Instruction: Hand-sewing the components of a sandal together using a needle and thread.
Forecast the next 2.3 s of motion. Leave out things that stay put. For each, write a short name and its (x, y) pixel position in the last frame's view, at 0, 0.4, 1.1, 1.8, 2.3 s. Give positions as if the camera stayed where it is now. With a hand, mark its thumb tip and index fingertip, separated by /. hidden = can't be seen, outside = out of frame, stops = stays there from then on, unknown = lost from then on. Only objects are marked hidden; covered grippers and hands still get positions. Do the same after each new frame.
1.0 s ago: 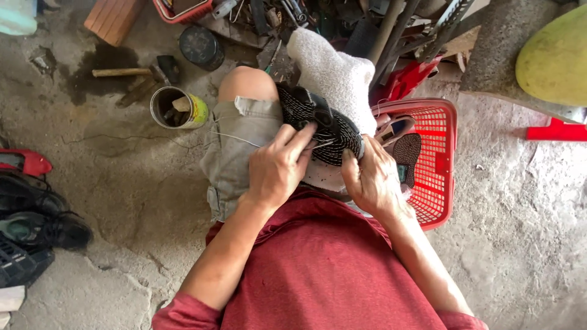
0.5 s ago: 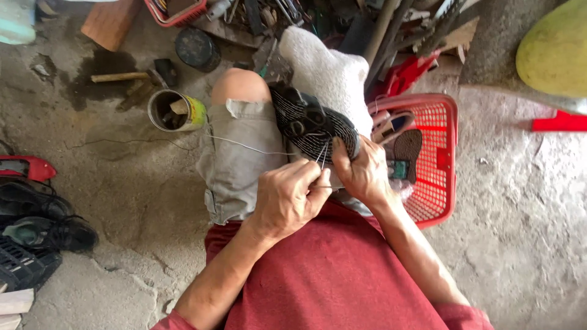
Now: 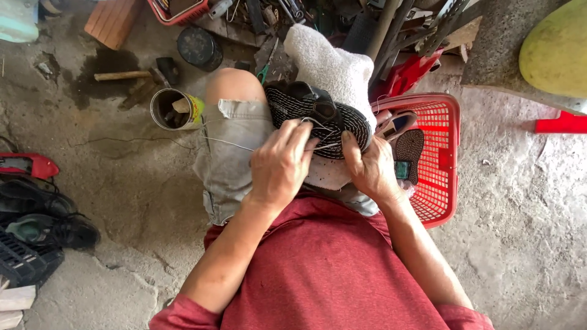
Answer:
black sandal with patterned insole: (317, 120) (318, 118) (293, 133) (293, 133) (308, 128)
white thread with needle: (316, 147) (310, 146) (256, 156) (277, 169) (261, 158)
left hand: (314, 139)/(310, 131) (296, 166)/(295, 164) (170, 162)/(173, 161) (288, 166)/(299, 157) (305, 159)/(316, 147)
right hand: (345, 135)/(350, 148) (350, 136)/(352, 150) (359, 151)/(369, 148) (350, 142)/(340, 162) (330, 176)/(333, 142)

